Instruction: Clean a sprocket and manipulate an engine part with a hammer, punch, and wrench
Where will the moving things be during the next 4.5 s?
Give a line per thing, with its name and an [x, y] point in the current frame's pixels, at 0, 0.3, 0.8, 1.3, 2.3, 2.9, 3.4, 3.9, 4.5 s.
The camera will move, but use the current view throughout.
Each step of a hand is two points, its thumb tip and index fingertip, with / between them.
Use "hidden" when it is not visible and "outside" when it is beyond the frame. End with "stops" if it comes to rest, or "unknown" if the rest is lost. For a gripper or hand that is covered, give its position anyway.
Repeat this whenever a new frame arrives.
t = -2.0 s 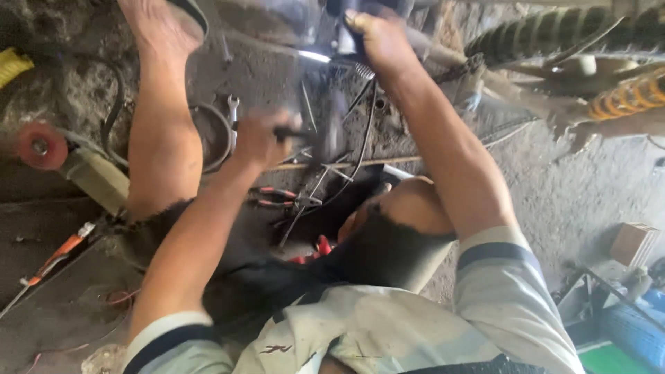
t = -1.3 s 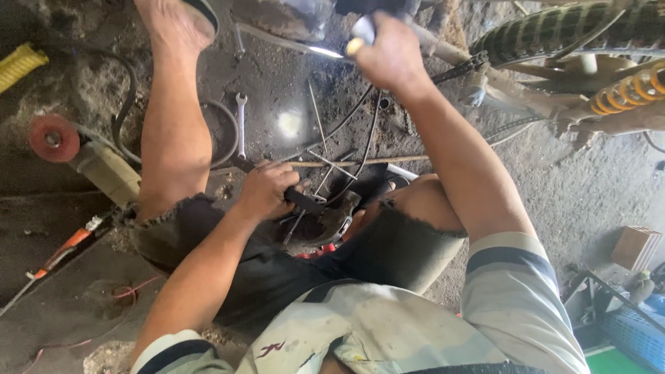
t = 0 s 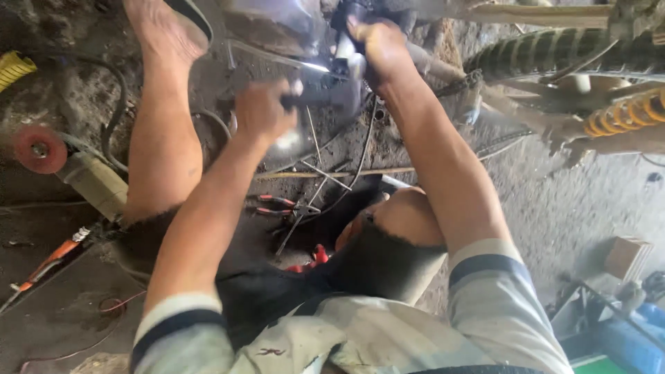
claw hammer with dark handle: [310, 100] [294, 221] [294, 207] [287, 188] [294, 177] [310, 220] [288, 203] [317, 247] [317, 247]
large steel socket: [345, 44] [367, 42] [361, 34] [342, 40] hidden [360, 216] stops
T-handle socket wrench: [303, 209] [303, 209] [303, 209] [303, 209] [303, 209] [303, 209] [303, 209] [324, 204] [325, 164]
left hand: [294, 101]/[286, 97] [299, 199]/[281, 206] [298, 192]/[283, 193] [303, 151]/[285, 156] [311, 184]/[290, 180] [319, 219]/[305, 215] [257, 172]/[249, 173] [326, 199]/[322, 201] [346, 187]/[334, 183]
right hand: [345, 15]/[339, 22] [361, 65]/[364, 8] [343, 61]/[356, 32] [347, 21]/[341, 22] [401, 136]/[423, 121] [362, 137]/[371, 124] unknown

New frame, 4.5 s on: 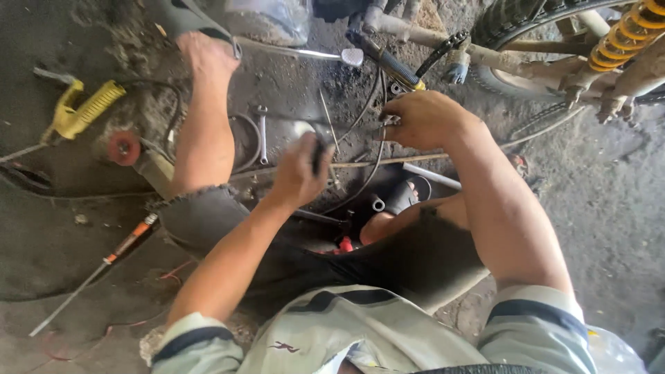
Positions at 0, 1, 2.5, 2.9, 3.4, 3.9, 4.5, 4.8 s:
T-handle socket wrench: [312, 130] [337, 60] [331, 47] [321, 30] [327, 63] [332, 64] [316, 91] [309, 48]
left hand: [331, 150]/[324, 149] [336, 119]/[338, 115] [324, 90]/[323, 86] [312, 83]/[303, 37] [314, 116]/[307, 86] [310, 122]/[307, 84] [301, 141]/[302, 135] [298, 90]/[301, 106]
right hand: [376, 132]/[386, 120] [365, 97]/[368, 89] [366, 88]/[371, 76] [363, 90]/[372, 75] [367, 92]/[378, 69] [363, 95]/[376, 70] [370, 134]/[380, 123] [365, 114]/[372, 100]

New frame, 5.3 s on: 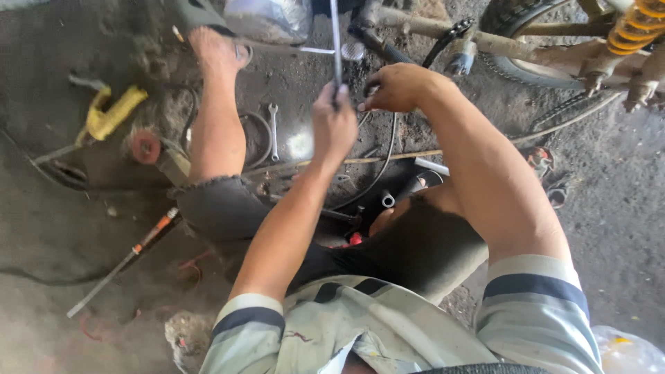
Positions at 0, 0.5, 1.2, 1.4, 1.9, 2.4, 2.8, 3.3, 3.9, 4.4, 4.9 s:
T-handle socket wrench: [337, 48] [330, 60] [319, 47] [326, 46] [341, 54] [363, 70] [381, 77] [379, 68] [355, 44] [355, 44] [356, 59]
left hand: [344, 87]/[354, 93] [335, 103]/[345, 108] [317, 95]/[318, 88] [330, 94]/[340, 94] [351, 99]/[356, 87] [374, 89]/[382, 90] [401, 81]/[402, 72] [386, 84]/[393, 90] [360, 91]/[371, 83] [363, 94]/[369, 80] [363, 102]/[370, 95]
right hand: [360, 106]/[364, 88] [356, 106]/[368, 76] [349, 29]/outside [347, 32]/outside [344, 8]/[335, 11] [344, 2]/[351, 18] outside [363, 6]/[375, 19] outside outside [363, 8]/[358, 6]

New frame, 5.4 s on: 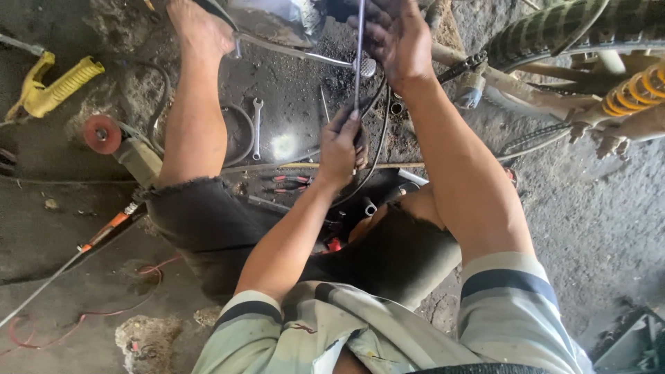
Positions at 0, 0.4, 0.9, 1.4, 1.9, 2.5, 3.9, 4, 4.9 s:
T-handle socket wrench: [359, 66] [352, 63] [357, 65] [363, 64] [357, 66] [357, 66] [343, 89] [346, 70] [360, 65]
left hand: [354, 114]/[368, 100] [354, 116]/[361, 101] [360, 116]/[366, 102] [368, 114]/[375, 102] [361, 116]/[363, 97] [355, 117]/[364, 105] [337, 139]/[339, 141] [341, 131]/[342, 112] [363, 118]/[362, 100]
right hand: outside outside/[384, 0] outside outside [393, 1]/outside outside [388, 20]/[385, 12] [379, 4]/[374, 15] outside

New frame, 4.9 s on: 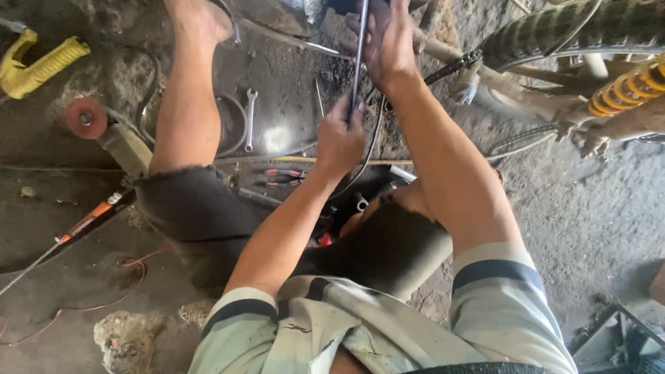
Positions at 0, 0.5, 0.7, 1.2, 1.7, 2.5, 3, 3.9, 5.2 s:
T-handle socket wrench: [359, 59] [350, 60] [351, 63] [353, 63] [349, 63] [321, 106] [352, 57] [349, 55] [351, 66]
left hand: [360, 112]/[359, 95] [355, 111]/[353, 92] [354, 116]/[356, 95] [355, 112]/[357, 95] [353, 116]/[354, 98] [313, 138]/[311, 129] [352, 109]/[356, 95] [352, 108]/[351, 93] [356, 109]/[350, 88]

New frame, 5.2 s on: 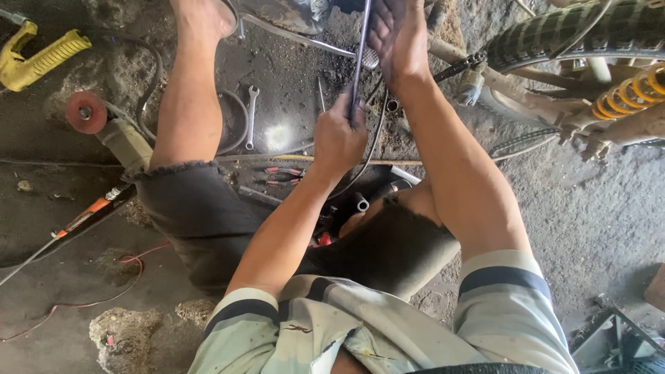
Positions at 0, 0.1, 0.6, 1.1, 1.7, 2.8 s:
T-handle socket wrench: [359, 62] [357, 63] [359, 55] [359, 64] [337, 75] [311, 101]
left hand: [362, 106]/[356, 85] [362, 106]/[357, 93] [366, 103]/[371, 94] [354, 110]/[359, 98] [336, 130]/[334, 111] [311, 158]/[311, 150]
right hand: outside outside outside outside outside [381, 5]/[374, 2]

